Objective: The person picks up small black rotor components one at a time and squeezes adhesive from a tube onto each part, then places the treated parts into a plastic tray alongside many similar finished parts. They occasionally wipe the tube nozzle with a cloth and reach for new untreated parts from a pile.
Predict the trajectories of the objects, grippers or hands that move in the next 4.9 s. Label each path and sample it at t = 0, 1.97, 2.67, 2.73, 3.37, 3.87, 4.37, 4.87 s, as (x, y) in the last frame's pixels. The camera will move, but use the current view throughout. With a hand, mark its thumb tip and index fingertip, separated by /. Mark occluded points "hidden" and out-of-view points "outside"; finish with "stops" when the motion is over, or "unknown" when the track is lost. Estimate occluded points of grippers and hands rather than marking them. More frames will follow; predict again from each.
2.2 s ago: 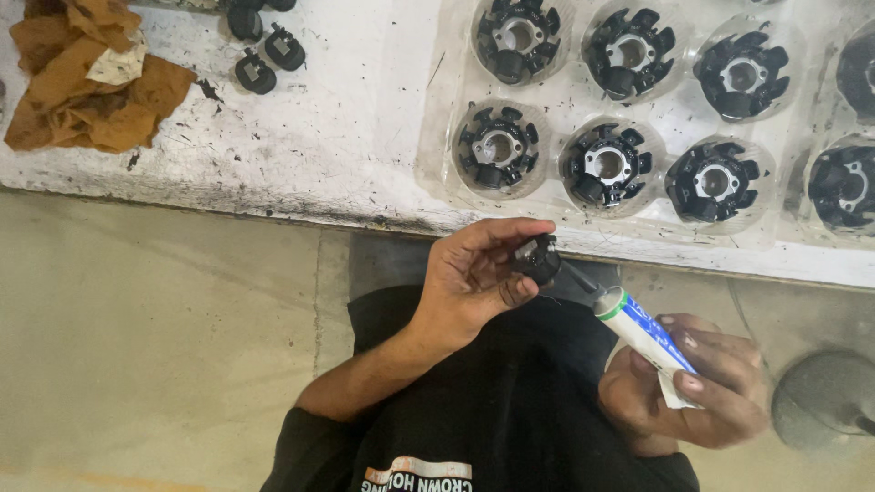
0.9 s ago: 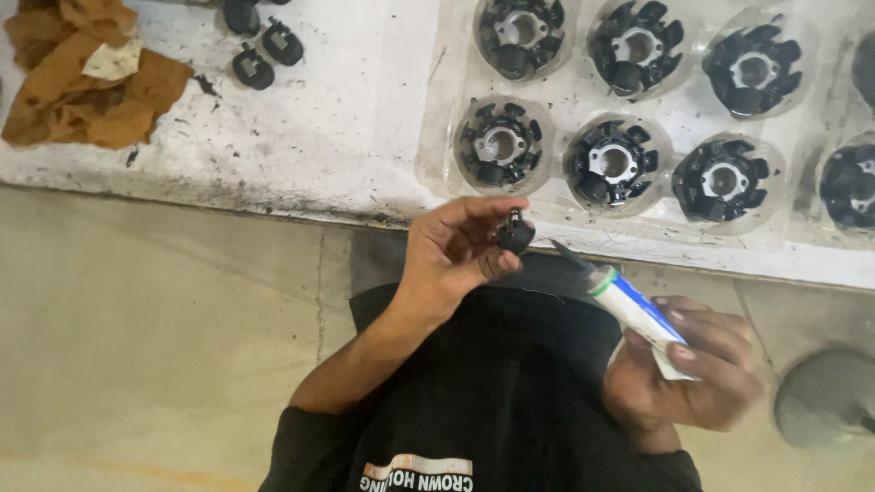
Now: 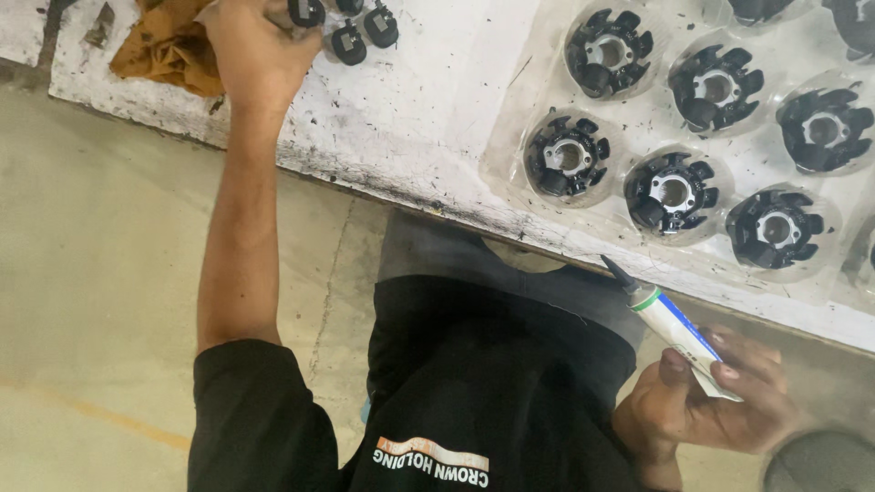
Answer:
blue and white adhesive tube: (673, 328) (697, 309) (657, 349) (657, 352) (649, 347) (641, 346) stops
small black coil component: hidden outside (567, 243) (568, 245) (578, 252) (580, 252) (579, 249) (584, 254)
left hand: (314, 25)/(300, 6) outside (568, 262)/(579, 203) (568, 262)/(580, 207) (570, 273)/(591, 221) (571, 276)/(591, 221) (571, 275)/(589, 220) (582, 282)/(595, 227)
right hand: (681, 347)/(728, 378) (692, 325)/(737, 345) (664, 349)/(717, 382) (670, 353)/(718, 389) (648, 355)/(697, 390) (624, 372)/(663, 389) (627, 377)/(666, 386) (640, 363)/(685, 387)

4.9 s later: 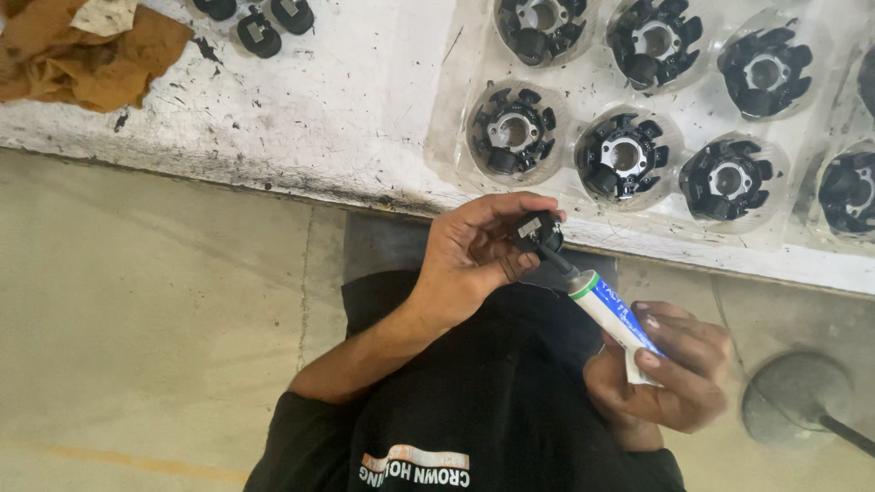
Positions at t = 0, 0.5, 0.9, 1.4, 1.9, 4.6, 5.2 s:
blue and white adhesive tube: (608, 313) (622, 312) (622, 308) (615, 307) (641, 300) (588, 204) (604, 282)
small black coil component: (539, 231) (546, 250) (543, 248) (531, 245) (276, 63) (220, 40) (220, 40)
left hand: (541, 260)/(547, 201) (533, 269)/(550, 223) (526, 264)/(548, 225) (510, 255)/(539, 223) (291, 76)/(258, 37) unknown
right hand: (608, 332)/(653, 350) (613, 331)/(667, 348) (622, 321)/(664, 345) (613, 322)/(655, 343) (641, 316)/(694, 338) (586, 219)/(612, 235) (603, 298)/(645, 305)

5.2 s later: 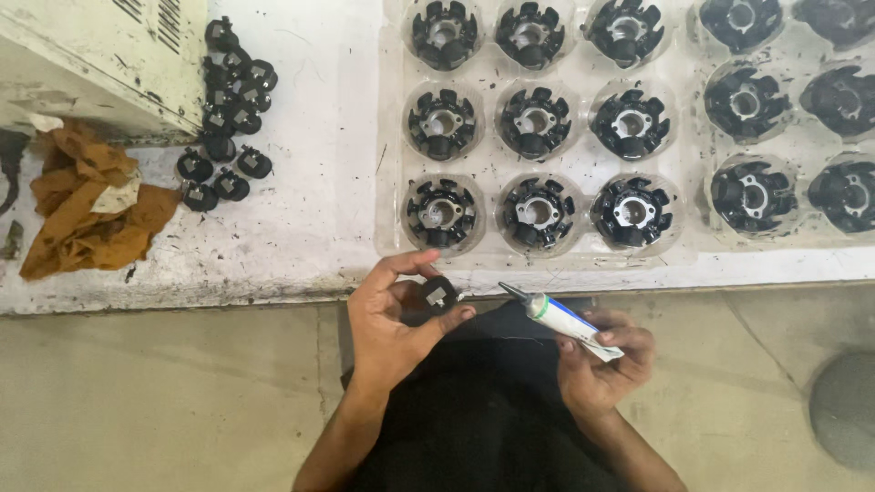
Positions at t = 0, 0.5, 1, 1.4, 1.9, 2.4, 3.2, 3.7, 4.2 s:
blue and white adhesive tube: (565, 323) (595, 369) (577, 371) (581, 366) (589, 376) (586, 371) (591, 378) (583, 373) (584, 373)
small black coil component: (437, 294) (448, 303) (474, 303) (485, 300) (494, 303) stops
left hand: (462, 309)/(434, 260) (465, 317)/(448, 278) (487, 320)/(471, 280) (494, 318)/(483, 276) (506, 322)/(495, 279) (506, 324)/(501, 277) (495, 323)/(492, 273) (500, 325)/(498, 267) (500, 326)/(498, 267)
right hand: (569, 338)/(607, 337) (590, 380)/(640, 392) (579, 381)/(626, 392) (581, 377)/(630, 387) (591, 375)/(643, 391) (583, 383)/(641, 392) (580, 396)/(641, 405) (571, 410)/(614, 406) (571, 407)/(615, 404)

